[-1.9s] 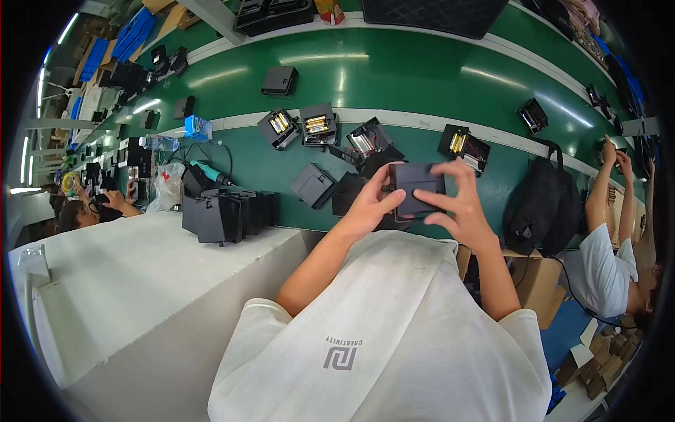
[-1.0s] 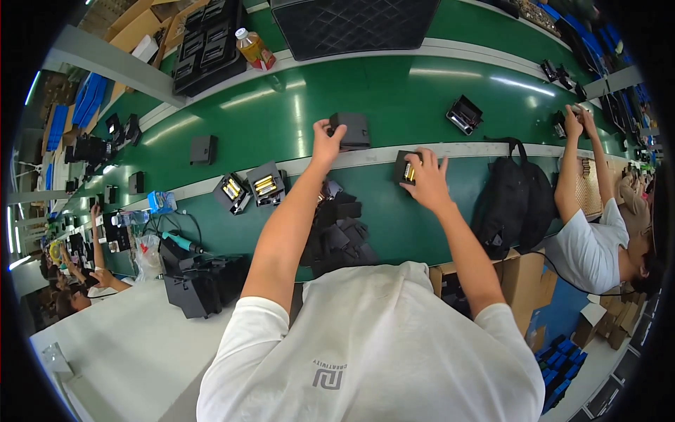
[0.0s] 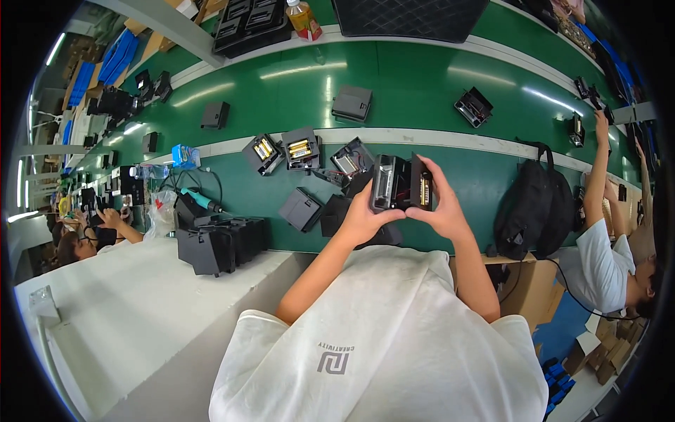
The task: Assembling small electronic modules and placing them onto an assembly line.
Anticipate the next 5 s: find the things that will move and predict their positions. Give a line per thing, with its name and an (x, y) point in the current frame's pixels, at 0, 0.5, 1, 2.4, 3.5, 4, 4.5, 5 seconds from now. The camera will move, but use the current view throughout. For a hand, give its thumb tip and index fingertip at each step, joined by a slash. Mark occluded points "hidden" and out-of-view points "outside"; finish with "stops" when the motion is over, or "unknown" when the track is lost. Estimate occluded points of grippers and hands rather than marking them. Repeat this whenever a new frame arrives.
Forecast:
black battery-powered module: (402, 185) (375, 188) (356, 207) (383, 189) (373, 148) (389, 85) (286, 107) (286, 107)
black battery-powered module: (474, 107) (474, 107) (474, 107) (474, 107) (474, 107) (336, 93) (339, 100) (357, 148)
flat black battery cover: hidden hidden (390, 222) (391, 205) (387, 193) hidden hidden hidden
left hand: (396, 216)/(385, 176) (386, 206)/(368, 176) (346, 206)/(339, 192) (384, 214)/(384, 187) (388, 196)/(381, 167) (346, 122)/(318, 97) (345, 138)/(326, 94) (364, 162)/(346, 139)
right hand: (407, 210)/(422, 158) (388, 221)/(403, 172) (388, 230)/(393, 223) (402, 230)/(394, 216) (395, 205)/(392, 161) (409, 96)/(415, 83) (360, 129)/(344, 92) (381, 182)/(394, 124)

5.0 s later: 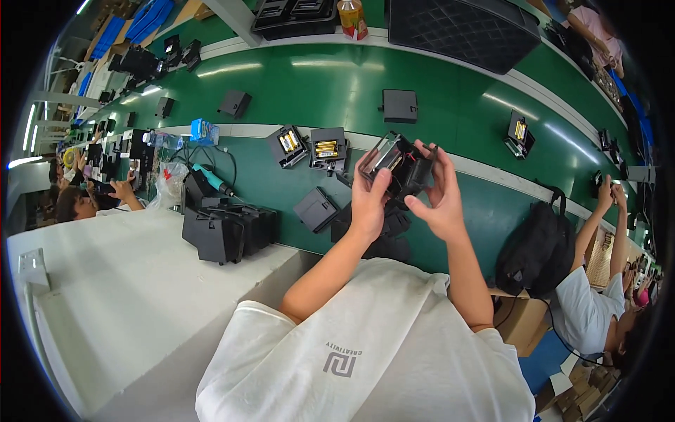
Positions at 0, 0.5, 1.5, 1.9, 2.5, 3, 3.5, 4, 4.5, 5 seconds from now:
black battery-powered module: (399, 169) (393, 205) (361, 229) (401, 233) (438, 194) (481, 129) (396, 80) stops
black battery-powered module: (519, 135) (519, 135) (519, 135) (519, 135) (519, 135) (519, 135) (419, 95) (417, 198) (398, 233) (369, 236)
flat black battery cover: hidden hidden (409, 220) (413, 220) (421, 208) hidden hidden hidden hidden hidden
left hand: (394, 178)/(378, 150) (394, 202)/(380, 166) (352, 209)/(350, 189) (384, 205)/(379, 180) (413, 216)/(402, 172) (356, 254)/(340, 241) (395, 233)/(388, 211) (405, 226)/(394, 183) (395, 228)/(392, 202) (351, 214)/(354, 208)
right hand: (409, 202)/(431, 146) (398, 225)/(419, 167) (415, 224)/(415, 210) (426, 217)/(422, 207) (430, 208)/(434, 181) (484, 133)/(494, 127) (408, 114)/(420, 82) (424, 197)/(423, 177) (393, 235)/(419, 191) (410, 189)/(415, 180)

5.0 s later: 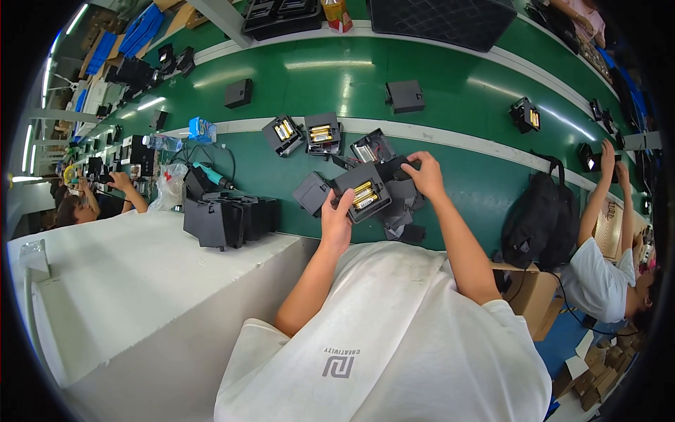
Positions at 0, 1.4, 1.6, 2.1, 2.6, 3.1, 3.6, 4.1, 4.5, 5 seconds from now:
black battery-powered module: (363, 192) (430, 132) (412, 86) (318, 69) stops
black battery-powered module: (525, 115) (525, 115) (485, 92) (453, 107) (428, 137) (392, 160) (388, 184) (430, 196) (438, 180) (449, 146)
flat black battery cover: (399, 168) (417, 174) hidden hidden hidden hidden hidden hidden hidden hidden
flat black battery cover: hidden hidden hidden hidden hidden hidden (431, 209) (419, 211) (418, 207) (423, 196)
left hand: (348, 190)/(350, 186) (405, 164)/(397, 141) (399, 100)/(389, 92) (426, 138)/(413, 113) (419, 178)/(401, 141) (387, 170)/(377, 157) (373, 183)/(379, 175) (398, 195)/(406, 188) (409, 207)/(409, 185) (414, 194)/(412, 172)
right hand: (406, 167)/(411, 158) (435, 160)/(445, 129) (478, 110)/(493, 82) (445, 126)/(459, 110) (420, 171)/(441, 136) (424, 197)/(430, 182) (434, 222)/(442, 219) (430, 227)/(427, 214) (425, 219)/(428, 183) (430, 206)/(444, 169)

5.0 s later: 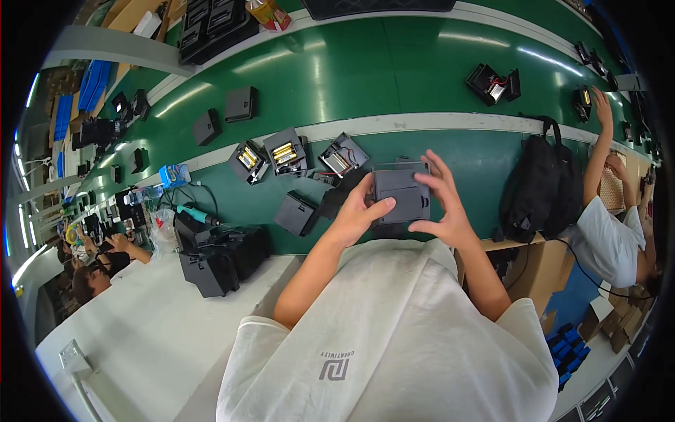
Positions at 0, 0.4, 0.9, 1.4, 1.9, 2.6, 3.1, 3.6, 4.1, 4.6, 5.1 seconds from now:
black battery-powered module: (402, 192) (397, 175) (394, 167) (345, 75) (204, 173) stops
black battery-powered module: (493, 84) (493, 84) (493, 84) (448, 78) (411, 76) (384, 186) (351, 216) (354, 222) (362, 228) (365, 252) (383, 231)
flat black battery cover: (401, 168) (401, 168) (401, 168) (401, 168) (401, 168) hidden hidden (403, 166) (395, 212) (383, 220) (392, 220)
left hand: (392, 203)/(388, 175) (395, 207)/(391, 172) (393, 196)/(390, 165) (346, 88)/(335, 86) (401, 138)/(387, 109) (384, 177)/(372, 155) (378, 204)/(366, 186) (347, 207)/(351, 198) (346, 196)/(351, 190) (363, 214)/(375, 200) (385, 219)/(378, 189)
right hand: (410, 217)/(419, 173) (408, 216)/(414, 189) (405, 193)/(413, 146) (466, 97)/(471, 68) (414, 91)/(424, 63) (403, 187)/(417, 135) (372, 214)/(377, 159) (412, 161)/(410, 146) (416, 220)/(415, 205) (400, 232)/(390, 222) (399, 209)/(398, 173)

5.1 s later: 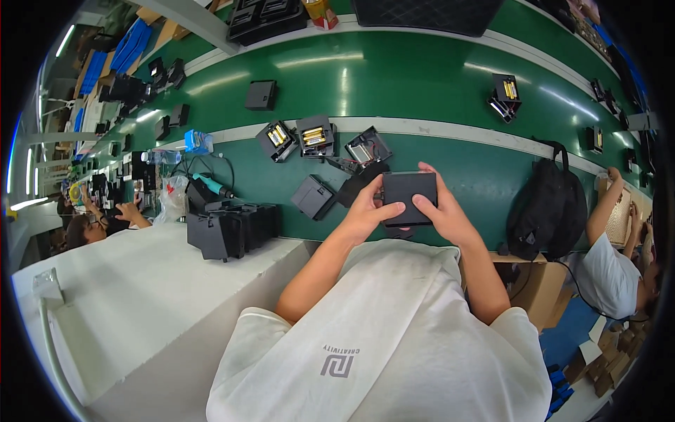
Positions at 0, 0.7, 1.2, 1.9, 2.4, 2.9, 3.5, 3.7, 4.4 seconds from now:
black battery-powered module: (409, 198) (385, 81) (248, 113) stops
black battery-powered module: (505, 97) (482, 93) (428, 124) (392, 182) (384, 186) (372, 185) (351, 193) (369, 194) (383, 196)
flat black battery cover: hidden hidden hidden hidden hidden hidden (421, 177) (400, 197) (399, 201)
left hand: (403, 208)/(399, 182) (375, 90)/(359, 81) (431, 161)/(405, 114) (399, 204)/(393, 173) (390, 205)/(386, 180) (385, 187)/(378, 179) (346, 178)/(358, 178) (363, 176)/(377, 180) (380, 184)/(394, 184)
right hand: (418, 198)/(420, 168) (473, 101)/(483, 69) (436, 141)/(448, 115) (410, 201)/(417, 151) (400, 206)/(412, 155) (394, 202)/(405, 159) (416, 195)/(420, 189) (419, 206)/(424, 204) (407, 221)/(396, 210)

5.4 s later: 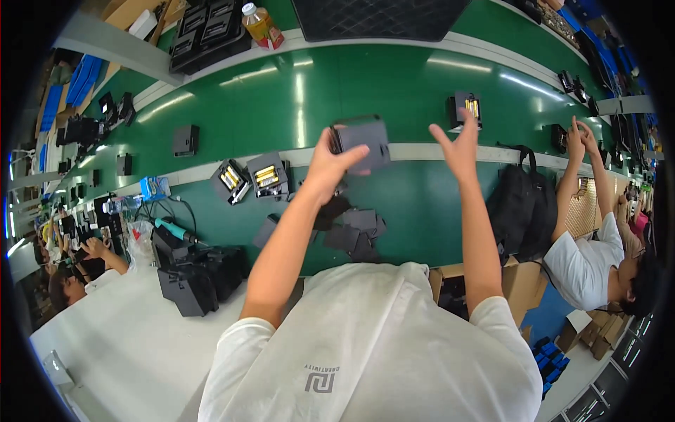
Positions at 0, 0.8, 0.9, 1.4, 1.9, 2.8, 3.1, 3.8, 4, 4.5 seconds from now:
black battery-powered module: (361, 145) (298, 127) stops
black battery-powered module: (464, 111) (372, 223) (369, 218) (372, 238) (378, 246) (305, 243) (343, 246) (354, 246) (354, 246) (360, 243)
flat black battery cover: hidden hidden hidden hidden hidden (350, 224) (341, 260) (362, 235) stops
left hand: (366, 152)/(354, 135) (348, 180)/(362, 184) (338, 201)/(351, 189) (351, 238)/(345, 216) (363, 250)/(352, 232) (290, 239)/(286, 237) (326, 242)/(320, 234) (331, 244)/(329, 235) (332, 243)/(331, 235) (343, 245)/(336, 234)
right hand: (433, 129)/(461, 110) (397, 235)/(388, 213) (407, 224)/(403, 203) (378, 255)/(384, 210) (381, 235)/(393, 200) (356, 237)/(349, 225) (346, 267)/(340, 265) (364, 256)/(357, 248) (366, 252)/(358, 245) (367, 254)/(358, 237)

